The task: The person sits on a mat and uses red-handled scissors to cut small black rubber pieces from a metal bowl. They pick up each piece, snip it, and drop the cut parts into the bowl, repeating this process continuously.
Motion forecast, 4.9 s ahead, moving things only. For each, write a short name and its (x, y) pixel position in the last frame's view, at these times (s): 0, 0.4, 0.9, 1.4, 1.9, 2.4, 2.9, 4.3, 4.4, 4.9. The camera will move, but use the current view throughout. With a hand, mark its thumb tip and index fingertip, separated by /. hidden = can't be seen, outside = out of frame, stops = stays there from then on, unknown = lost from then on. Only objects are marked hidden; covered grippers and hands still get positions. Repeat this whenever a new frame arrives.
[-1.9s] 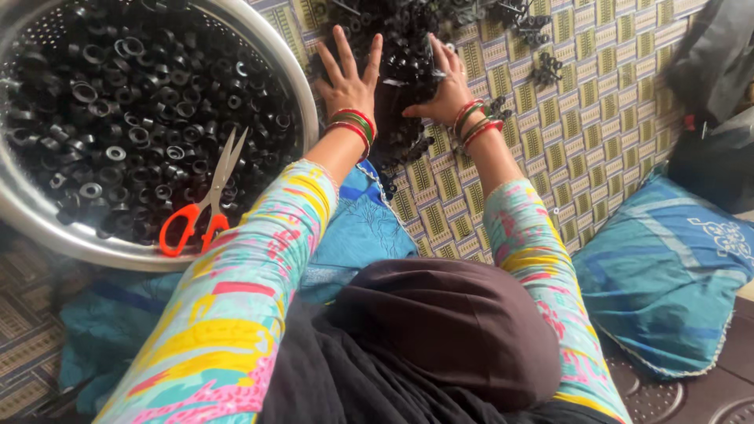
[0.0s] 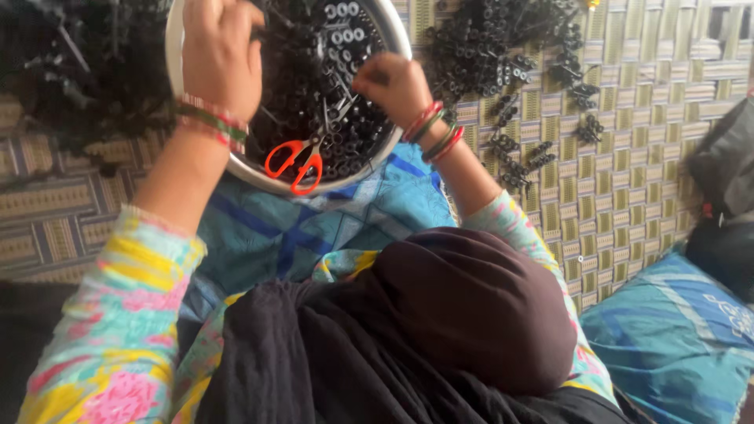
red-handled scissors: (310, 147) (307, 160) (274, 171) (270, 205) (301, 153) (362, 179) (415, 137) (376, 167) stops
left hand: (263, 30)/(261, 12) (323, 167)/(320, 124) (285, 171)/(289, 150) (276, 200)/(279, 183) (306, 117)/(318, 97) (358, 143)/(366, 121) (374, 150)/(401, 137) (355, 139)/(343, 122) (357, 144)/(346, 122) (364, 158)/(355, 140)
right hand: (328, 66)/(333, 59) (332, 171)/(338, 139) (308, 169)/(320, 159) (338, 189)/(324, 173) (333, 184)/(322, 171) (342, 207)/(341, 199) (380, 119)/(369, 138) (371, 194)/(394, 178) (371, 197)/(395, 183) (372, 198)/(399, 189)

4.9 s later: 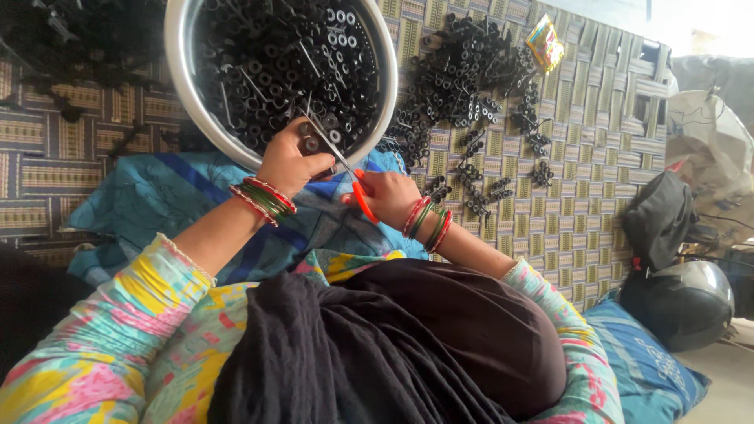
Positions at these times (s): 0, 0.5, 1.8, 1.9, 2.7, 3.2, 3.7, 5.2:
red-handled scissors: (351, 174) (356, 175) (354, 177) (354, 176) (357, 164) (355, 156) (351, 172) (354, 172)
black rubber ring cluster: hidden hidden hidden hidden hidden (252, 100) (299, 135) (301, 122)
left hand: (341, 149)/(335, 130) (333, 156)/(343, 144) (343, 148)/(336, 134) (342, 151)/(336, 133) (265, 108)/(219, 55) (278, 100)/(268, 74) (330, 138)/(325, 115) (317, 116)/(320, 106)
right hand: (342, 198)/(369, 195) (343, 195)/(368, 204) (347, 195)/(362, 209) (348, 186)/(359, 207) (348, 169)/(357, 201) (342, 181)/(353, 185) (338, 197)/(362, 182) (341, 194)/(356, 195)

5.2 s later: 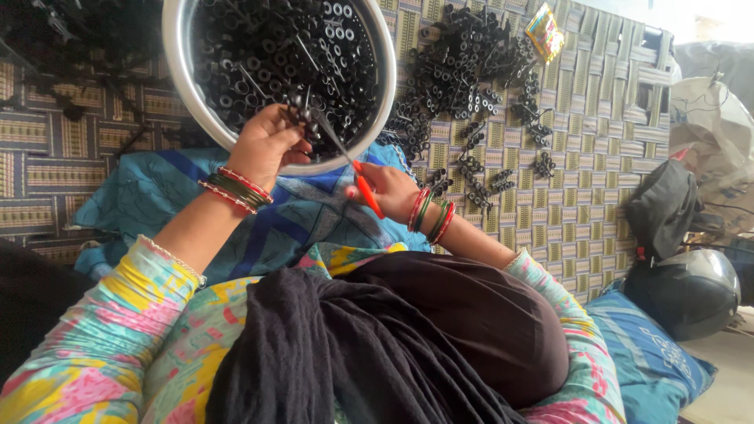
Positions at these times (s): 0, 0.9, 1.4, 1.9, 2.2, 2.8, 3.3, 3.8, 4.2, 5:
black rubber ring cluster: (300, 115) (317, 143) (326, 157) hidden hidden hidden hidden hidden hidden hidden
black rubber ring cluster: hidden hidden hidden hidden hidden (295, 114) (303, 129) (312, 141) (304, 139) (308, 132)
left hand: (316, 109)/(319, 99) (338, 136)/(331, 121) (342, 159)/(338, 130) (210, 49)/(216, 10) (275, 73)/(284, 62) (321, 107)/(311, 89) (340, 130)/(334, 107) (348, 151)/(345, 133) (333, 143)/(339, 132) (332, 134)/(324, 122)
right hand: (342, 188)/(358, 189) (340, 191)/(357, 204) (341, 186)/(352, 206) (342, 174)/(360, 200) (346, 172)/(360, 199) (341, 189)/(365, 180) (341, 191)/(365, 187) (341, 190)/(362, 183) (340, 189)/(363, 202) (341, 198)/(363, 198)

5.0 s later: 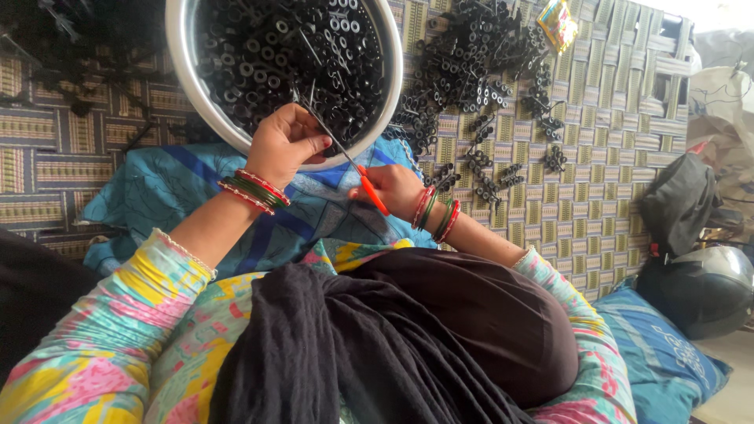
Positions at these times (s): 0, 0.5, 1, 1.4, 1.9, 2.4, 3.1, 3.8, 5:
black rubber ring cluster: (313, 127) (328, 141) hidden hidden hidden hidden hidden hidden hidden
black rubber ring cluster: hidden hidden hidden hidden (281, 96) (303, 104) (312, 124) (313, 131) (317, 134)
left hand: (337, 129)/(329, 117) (349, 142)/(343, 125) (284, 72)/(281, 66) (301, 69)/(254, 38) (310, 89)/(302, 76) (323, 103)/(323, 92) (342, 130)/(336, 110) (349, 140)/(345, 120) (341, 127)/(334, 113)
right hand: (347, 193)/(369, 194) (346, 183)/(361, 196) (344, 179)/(363, 199) (345, 169)/(362, 196) (348, 173)/(361, 194) (347, 173)/(354, 189) (345, 188)/(369, 178) (342, 185)/(363, 179) (341, 190)/(367, 190)

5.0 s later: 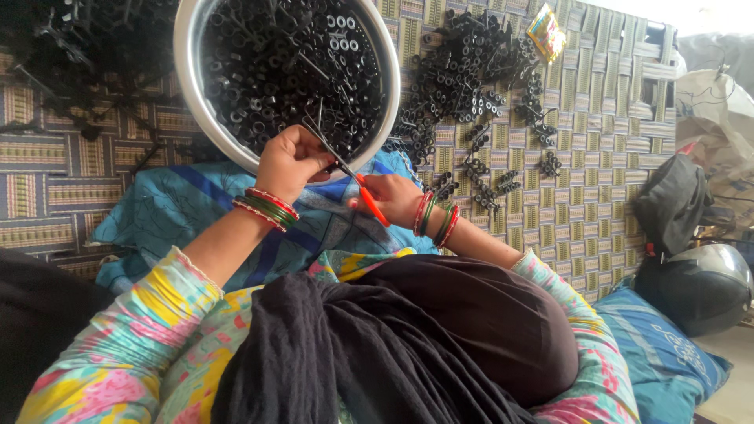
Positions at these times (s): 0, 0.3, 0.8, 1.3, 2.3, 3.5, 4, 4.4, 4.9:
black rubber ring cluster: (320, 150) (329, 155) (334, 171) (186, 46) hidden hidden hidden hidden hidden
black rubber ring cluster: hidden hidden hidden hidden (301, 105) (323, 152) (305, 122) (318, 132) (315, 139)
left hand: (343, 142)/(337, 129) (342, 142)/(338, 131) (347, 162)/(344, 140) (185, 12)/(217, 24) (331, 100)/(322, 85) (349, 155)/(353, 139) (329, 111)/(324, 103) (342, 124)/(332, 116) (343, 131)/(336, 124)
right hand: (344, 202)/(368, 201) (344, 197)/(359, 206) (345, 189)/(352, 207) (341, 185)/(358, 208) (343, 188)/(367, 187) (344, 192)/(367, 191) (353, 179)/(361, 198) (346, 199)/(367, 200) (342, 202)/(368, 202)

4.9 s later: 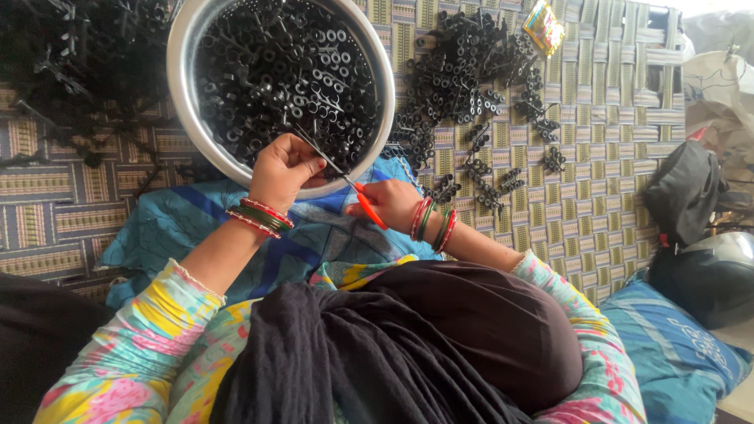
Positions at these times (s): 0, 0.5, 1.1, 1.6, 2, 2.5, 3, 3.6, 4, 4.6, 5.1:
red-handled scissors: (353, 186) (354, 187) (351, 190) (348, 179) (337, 176) (348, 177) (341, 184) (339, 188) (343, 188) (345, 186) (337, 196)
black rubber ring cluster: (311, 153) (320, 167) (315, 174) hidden hidden hidden hidden hidden hidden hidden hidden
black rubber ring cluster: hidden hidden hidden hidden (242, 105) (282, 131) (298, 154) (300, 171) (301, 175) (286, 138) (300, 167)
left hand: (338, 144)/(331, 137) (339, 154)/(337, 146) (334, 164)/(332, 153) (284, 78)/(299, 56) (245, 84)/(254, 83) (304, 114)/(306, 106) (326, 151)/(315, 135) (324, 169)/(317, 151) (328, 181)/(331, 167) (302, 140)/(300, 128) (318, 158)/(310, 154)
right hand: (342, 211)/(370, 209) (345, 209)/(367, 213) (342, 211)/(365, 213) (331, 195)/(340, 207) (319, 191)/(333, 207) (333, 203)/(348, 184) (335, 203)/(347, 194) (338, 198)/(349, 204) (334, 205)/(353, 209) (331, 209)/(347, 206) (330, 217)/(349, 215)

